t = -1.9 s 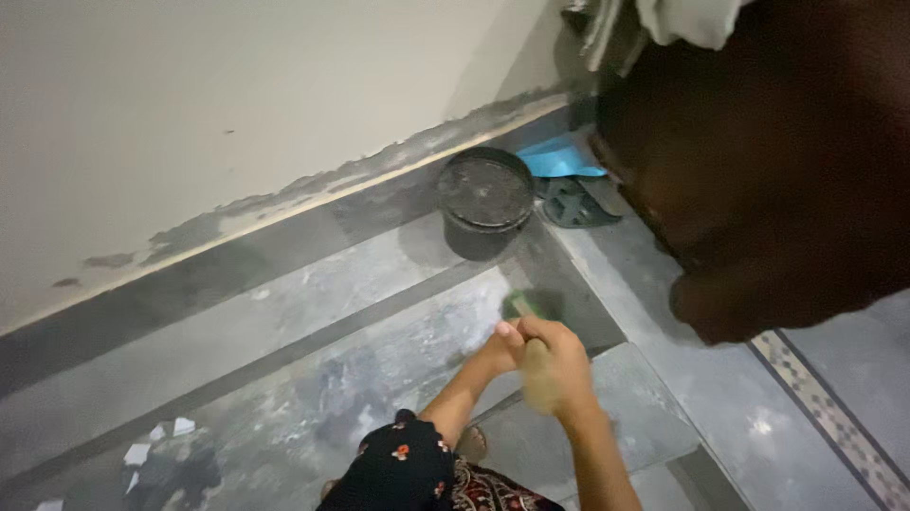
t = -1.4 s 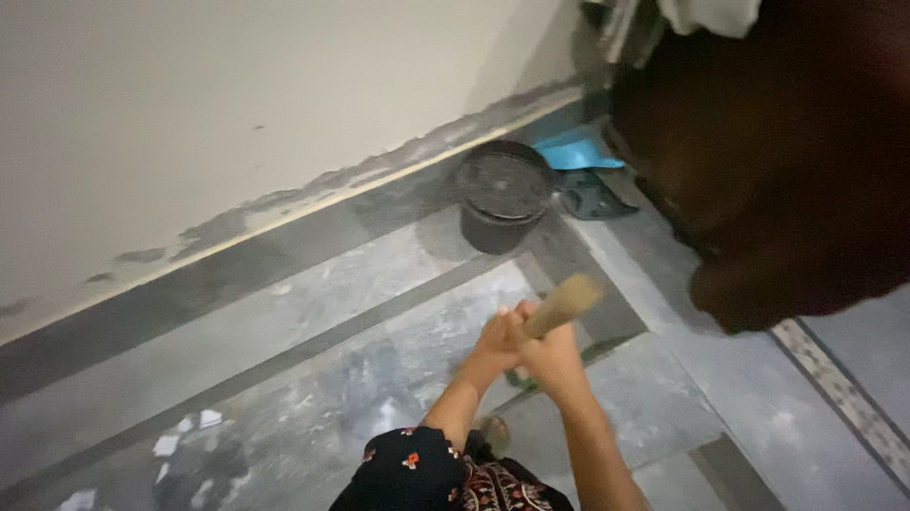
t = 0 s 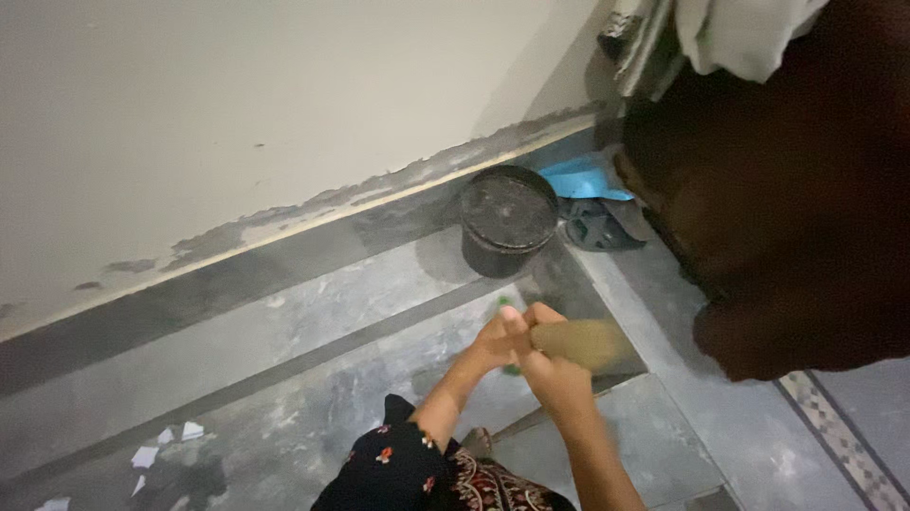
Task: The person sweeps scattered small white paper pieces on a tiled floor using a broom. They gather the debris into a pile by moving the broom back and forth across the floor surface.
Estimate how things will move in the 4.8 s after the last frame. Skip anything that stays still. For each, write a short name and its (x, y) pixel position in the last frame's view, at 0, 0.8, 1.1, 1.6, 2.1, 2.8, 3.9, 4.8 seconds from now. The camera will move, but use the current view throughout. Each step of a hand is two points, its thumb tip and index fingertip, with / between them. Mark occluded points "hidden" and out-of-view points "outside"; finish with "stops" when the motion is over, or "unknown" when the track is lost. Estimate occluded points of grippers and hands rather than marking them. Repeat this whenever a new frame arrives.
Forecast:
green broom with wooden handle: (552, 338) (452, 373) (360, 444) (425, 426) (487, 375) (329, 508) (423, 427) outside
left hand: (536, 347)/(534, 337) (448, 390)/(450, 373) (353, 461)/(343, 449) (394, 433)/(382, 444) (475, 378)/(476, 369) outside/(340, 481) (441, 431)/(444, 416) outside
right hand: (505, 315)/(520, 338) (398, 383)/(407, 384) (282, 472)/(294, 472) (361, 455)/(380, 465) (440, 388)/(453, 396) outside (374, 455)/(399, 457) outside

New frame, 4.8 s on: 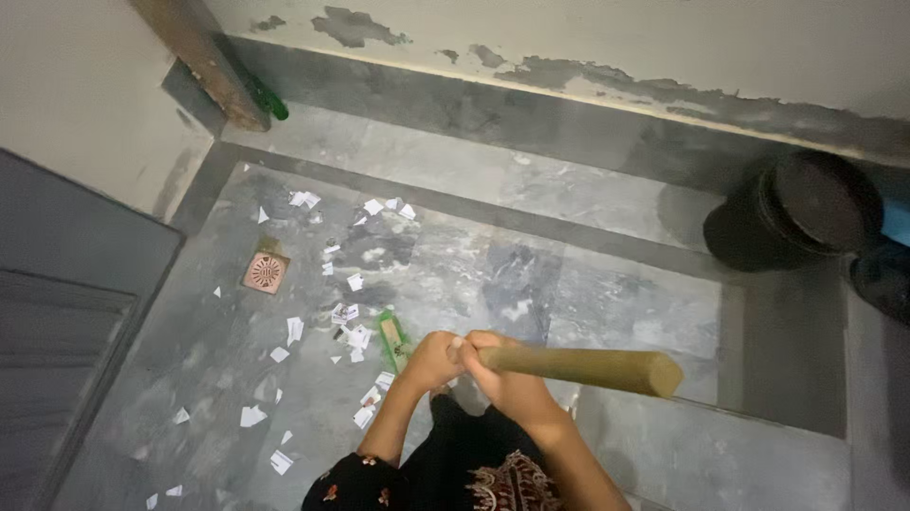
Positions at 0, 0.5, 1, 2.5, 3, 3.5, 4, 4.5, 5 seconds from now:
green broom with wooden handle: (505, 359) (563, 359) (692, 389) (565, 413) (608, 407) (525, 408) (484, 428) (609, 455) (664, 476)
left hand: (473, 361)/(463, 356) (512, 341)/(509, 338) (658, 379)/(658, 372) (524, 404)/(518, 397) (606, 428)/(607, 407) (513, 415)/(512, 404) (453, 418)/(452, 415) (555, 428)/(547, 425) (689, 483)/(696, 467)
right hand: (461, 344)/(459, 358) (521, 342)/(526, 363) (677, 367)/(679, 386) (520, 414)/(523, 434) (596, 424)/(599, 416) (487, 437)/(504, 455) (428, 434)/(446, 457) (563, 442)/(556, 464) (694, 502)/(694, 479)

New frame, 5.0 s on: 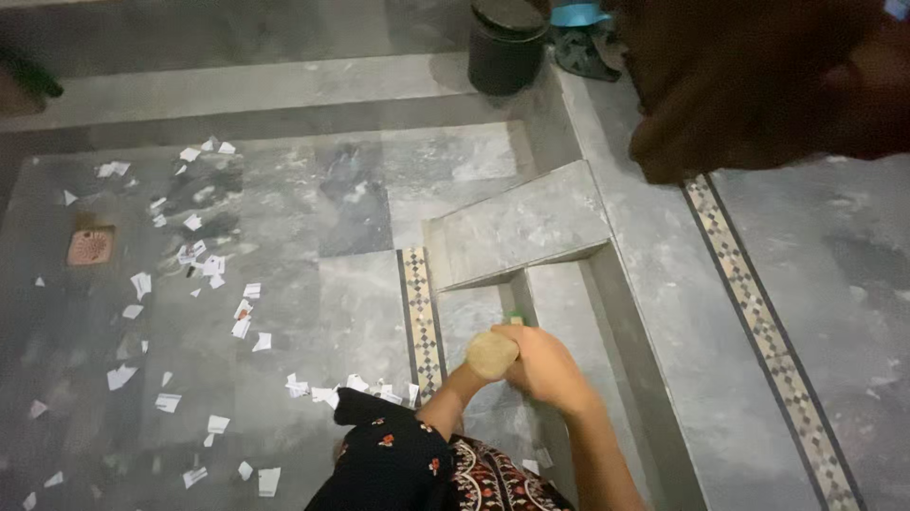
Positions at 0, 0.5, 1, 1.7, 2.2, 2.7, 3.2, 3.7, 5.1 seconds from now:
green broom with wooden handle: (492, 353) (467, 346) (400, 386) (500, 334) (472, 312) (415, 353) (392, 390) (518, 372) (417, 400)
left hand: (529, 352)/(532, 337) (458, 365)/(450, 361) (396, 393)/(387, 394) (484, 345)/(477, 347) (501, 332)/(503, 316) (416, 372)/(415, 355) (379, 403)/(373, 404) (504, 383)/(505, 372) (401, 423)/(399, 414)
right hand: (493, 356)/(491, 337) (411, 365)/(423, 384) (326, 411)/(354, 428) (455, 345)/(473, 361) (458, 325)/(475, 328) (364, 377)/(382, 393) (329, 414)/(352, 423) (470, 380)/(484, 401) (351, 426)/(379, 434)

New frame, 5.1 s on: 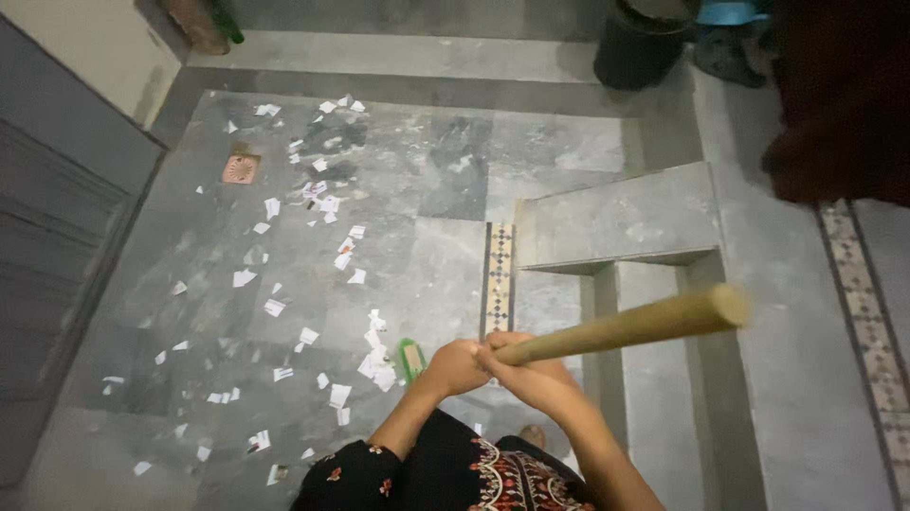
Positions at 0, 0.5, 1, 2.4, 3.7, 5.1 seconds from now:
green broom with wooden handle: (523, 352) (634, 336) (573, 317) (682, 294) (472, 309) (572, 325)
left hand: (493, 371)/(491, 363) (616, 364)/(621, 346) (557, 340)/(557, 322) (650, 315)/(649, 303) (444, 312)/(440, 320) (548, 331)/(544, 324)
right hand: (474, 351)/(492, 368) (603, 336)/(615, 348) (539, 326)/(549, 342) (643, 276)/(653, 307) (427, 298)/(424, 315) (530, 304)/(528, 322)

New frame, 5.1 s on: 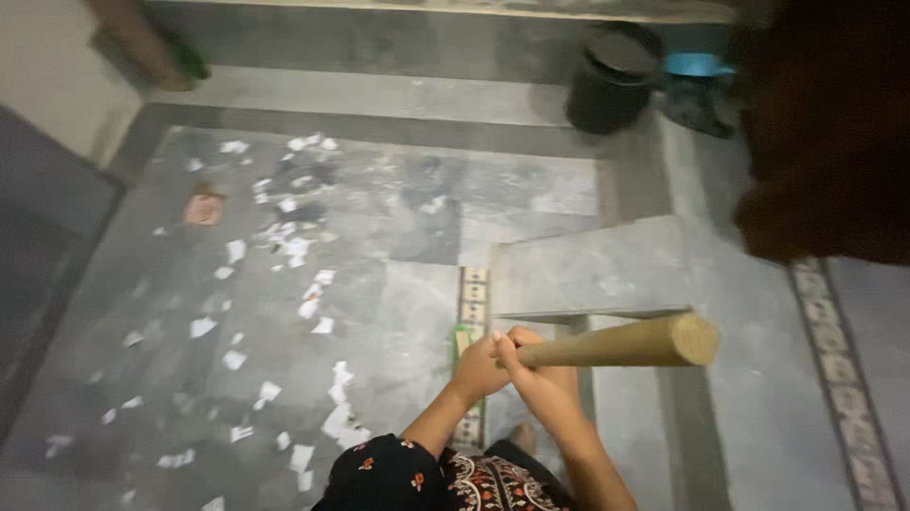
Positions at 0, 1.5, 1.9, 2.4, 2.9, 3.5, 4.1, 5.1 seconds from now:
green broom with wooden handle: (543, 355) (521, 345) (457, 344) (464, 358) (509, 311) (418, 280) (414, 325) (489, 269)
left hand: (523, 360)/(519, 353) (508, 358)/(508, 349) (430, 350)/(429, 351) (425, 360)/(416, 369) (516, 322)/(516, 318) (415, 303)/(414, 299) (382, 322)/(369, 334) (487, 287)/(486, 281)
right hand: (497, 337)/(497, 355) (470, 331)/(476, 361) (397, 340)/(408, 365) (405, 347)/(413, 372) (461, 297)/(478, 321) (361, 275)/(379, 298) (362, 314)/(369, 331) (442, 251)/(459, 271)

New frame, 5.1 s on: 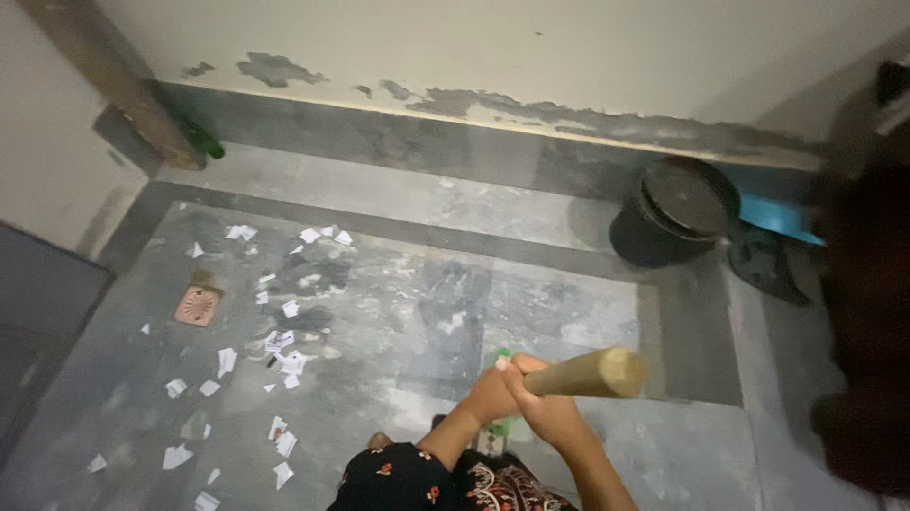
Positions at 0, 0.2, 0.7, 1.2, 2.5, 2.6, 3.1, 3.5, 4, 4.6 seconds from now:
green broom with wooden handle: (546, 380) (521, 378) (476, 394) (520, 386) (494, 389) (471, 399) (584, 373) (722, 359) (583, 313) (613, 310)
left hand: (538, 392)/(535, 382) (502, 389)/(495, 383) (445, 399)/(437, 395) (469, 387)/(456, 395) (445, 378)/(431, 379) (428, 386)/(411, 388) (537, 363)/(524, 358) (726, 340)/(734, 334) (620, 325)/(623, 322) (555, 322)/(551, 323)
right hand: (503, 366)/(520, 390) (472, 364)/(484, 390) (422, 379)/(434, 404) (470, 369)/(473, 389) (430, 377)/(425, 385) (417, 389)/(416, 399) (538, 357)/(541, 374) (735, 314)/(749, 340) (594, 319)/(600, 318) (572, 295)/(581, 312)

